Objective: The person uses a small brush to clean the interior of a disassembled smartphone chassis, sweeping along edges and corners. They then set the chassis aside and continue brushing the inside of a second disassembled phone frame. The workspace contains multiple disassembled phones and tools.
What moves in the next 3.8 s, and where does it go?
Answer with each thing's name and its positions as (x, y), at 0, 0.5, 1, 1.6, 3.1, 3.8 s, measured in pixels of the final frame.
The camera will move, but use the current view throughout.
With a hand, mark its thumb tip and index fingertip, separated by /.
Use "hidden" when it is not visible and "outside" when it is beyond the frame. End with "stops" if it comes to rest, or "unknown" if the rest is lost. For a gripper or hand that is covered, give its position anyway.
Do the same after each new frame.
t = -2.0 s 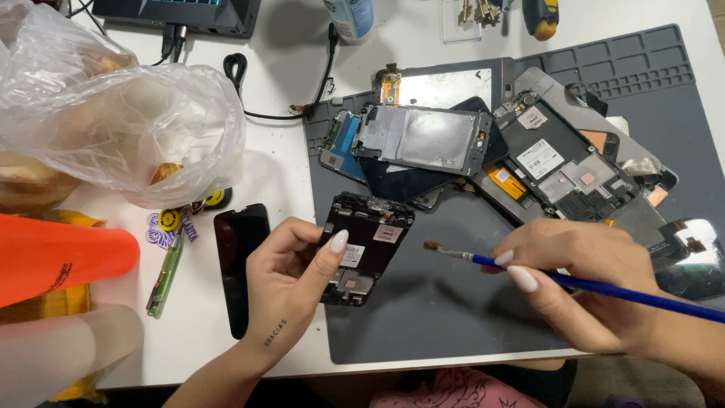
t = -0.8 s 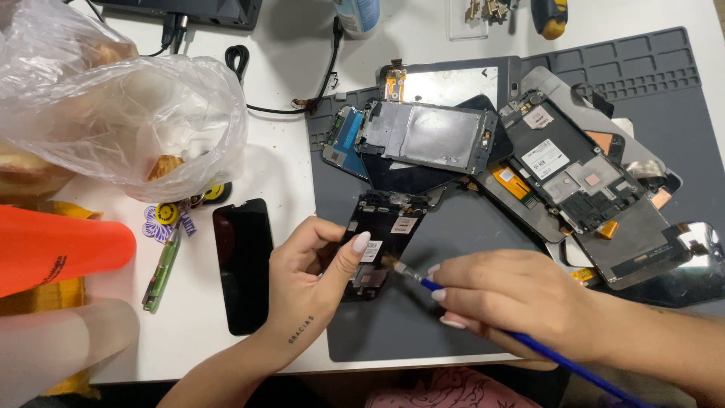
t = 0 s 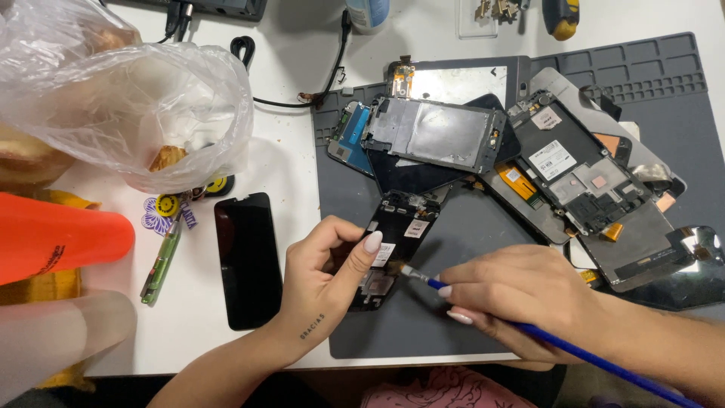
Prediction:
small blue-handled brush: (538, 333) (534, 332) (556, 322) (552, 324) (541, 320) (535, 319)
black phone chassis with white labels: (395, 247) (394, 254) (396, 259) (392, 257) (397, 249) (379, 249)
left hand: (375, 241)/(369, 252) (371, 239)/(371, 259) (376, 240)/(373, 262) (369, 242)/(365, 262) (371, 264)/(366, 274) (354, 234)/(350, 257)
right hand: (459, 314)/(445, 299) (464, 314)/(448, 303) (474, 301)/(457, 293) (469, 305)/(453, 295) (460, 309)/(455, 303) (460, 312)/(443, 299)

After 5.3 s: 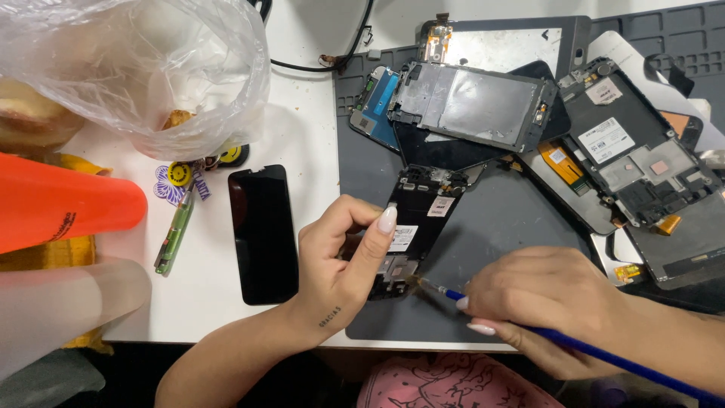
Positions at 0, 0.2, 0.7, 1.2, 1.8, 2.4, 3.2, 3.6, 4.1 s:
small blue-handled brush: (563, 340) (568, 333) (584, 322) (583, 307) (585, 329) (591, 300) (586, 320) (596, 319) (569, 314)
black phone chassis with white labels: (415, 231) (413, 232) (395, 225) (395, 221) (395, 214) (403, 221) stops
left hand: (389, 221)/(385, 238) (386, 220)/(383, 238) (364, 209)/(364, 227) (362, 201)/(362, 222) (362, 187)/(362, 213) (369, 212)/(364, 225) (370, 203)/(364, 228) (367, 206)/(358, 231) (365, 203)/(356, 228)
right hand: (487, 326)/(467, 313) (490, 316)/(467, 308) (499, 314)/(489, 317) (527, 294)/(504, 277) (518, 319)/(489, 306) (526, 298)/(506, 275) (503, 295)/(503, 292) (531, 309)/(515, 301) (517, 299)/(501, 281)

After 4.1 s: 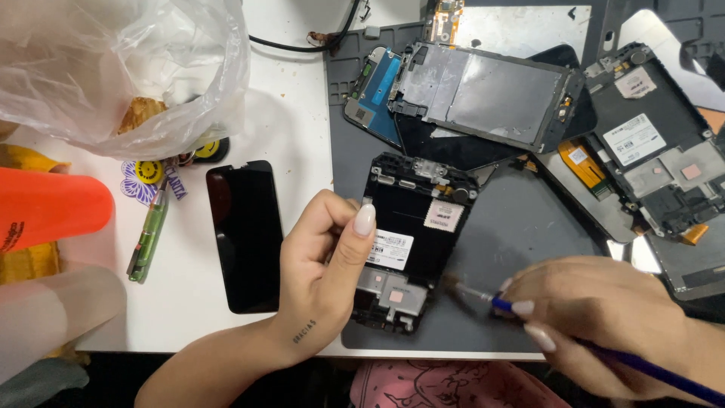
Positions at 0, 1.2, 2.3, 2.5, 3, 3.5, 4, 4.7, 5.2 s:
small blue-handled brush: (600, 351) (564, 365) (567, 346) (562, 359) (568, 361) (561, 367) (535, 378) (532, 380) (552, 374)
left hand: (366, 219)/(355, 246) (367, 221)/(354, 248) (364, 221)/(350, 248) (363, 225)/(350, 249) (365, 224)/(351, 251) (365, 223)/(352, 250) (369, 230)/(355, 254) stops
right hand: (538, 328)/(520, 308) (521, 357)/(488, 321) (526, 350)/(496, 311) (516, 346)/(503, 321) (515, 346)/(488, 310) (528, 372)/(514, 345) (494, 366)/(473, 347) (480, 374)/(471, 359) (497, 356)/(494, 354)

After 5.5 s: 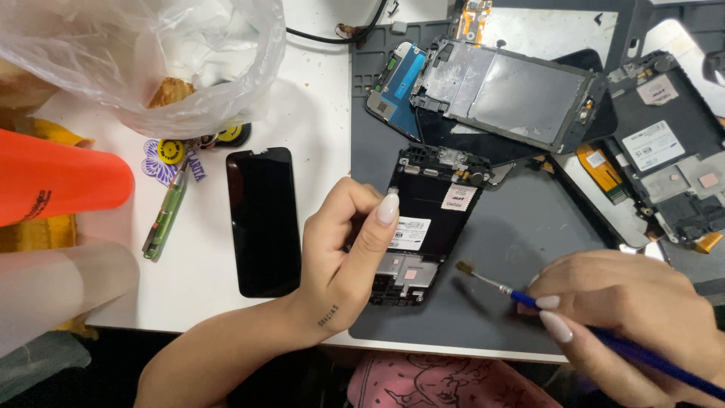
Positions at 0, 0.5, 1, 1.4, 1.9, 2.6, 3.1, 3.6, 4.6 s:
small blue-handled brush: (606, 339) (651, 305) (694, 300) outside outside outside outside outside outside
black phone chassis with white labels: (427, 226) (423, 223) (338, 170) (245, 187) (270, 233) (264, 231) stops
grey metal phone frame: (507, 95) (507, 95) (507, 95) (507, 95) (507, 95) (515, 103) (511, 106) (527, 106) (478, 290)
left hand: (389, 207)/(378, 234) (389, 199)/(388, 223) (312, 178)/(303, 205) (241, 213)/(255, 232) (262, 182)/(247, 208) (466, 127)/(488, 89) (501, 160)/(566, 44) (499, 164)/(559, 24) (427, 308)/(428, 263)
right hand: (551, 317)/(543, 309) (568, 276)/(571, 288) (612, 273)/(614, 281) (631, 248)/(624, 267) (654, 274)/(636, 277) outside outside outside (610, 218)/(584, 193)

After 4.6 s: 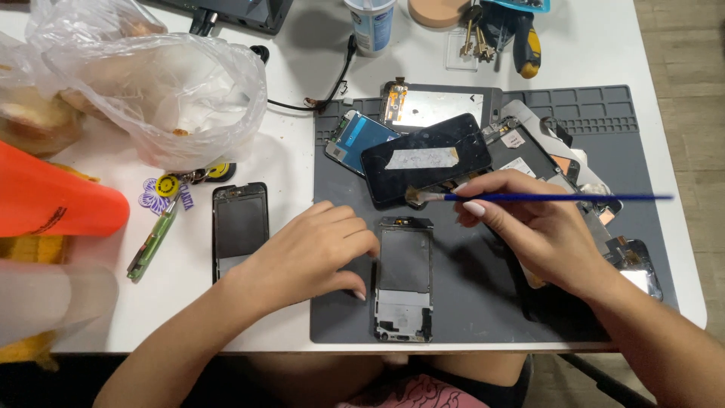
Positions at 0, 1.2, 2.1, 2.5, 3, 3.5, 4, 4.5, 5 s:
small blue-handled brush: (538, 197) (505, 214) (487, 247) (503, 222) (524, 220) (529, 227) (517, 228) (495, 233) (488, 239)
grey metal phone frame: (404, 279) (416, 275) (426, 279) stops
left hand: (366, 298)/(366, 257) (382, 297)/(391, 282) (408, 303)/(402, 266) stops
right hand: (473, 207)/(460, 194) (457, 207)/(463, 213) (420, 241)/(416, 234) (439, 218)/(441, 218) (454, 207)/(462, 213) (453, 213)/(457, 215) (440, 223)/(445, 227) (441, 230)/(438, 225) (423, 242)/(420, 237)

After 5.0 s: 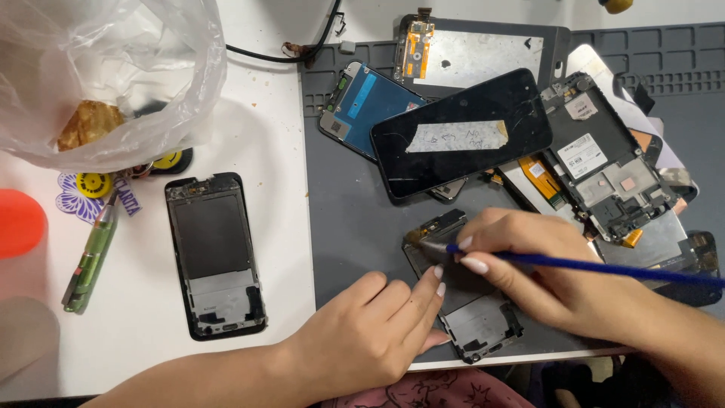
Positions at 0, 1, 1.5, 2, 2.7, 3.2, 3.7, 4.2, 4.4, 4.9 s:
small blue-handled brush: (572, 264) (618, 266) (609, 258) (636, 247) (629, 266) (606, 260) (573, 281) (567, 287) (570, 284) (591, 269)
left hand: (455, 333)/(441, 288) (453, 338)/(443, 293) (458, 339)/(443, 290) (455, 328)/(442, 283) (453, 312)/(434, 244) (446, 303)/(433, 241) (433, 298)/(423, 229) (431, 294)/(422, 227) stops
right hand: (476, 264)/(467, 252) (513, 244)/(517, 249) (505, 251)/(504, 249) (535, 246)/(524, 245) (532, 280)/(530, 277) (524, 279)/(512, 282) (491, 285)/(479, 280) (484, 287)/(466, 275) (490, 286)/(467, 272) (490, 301)/(491, 307)

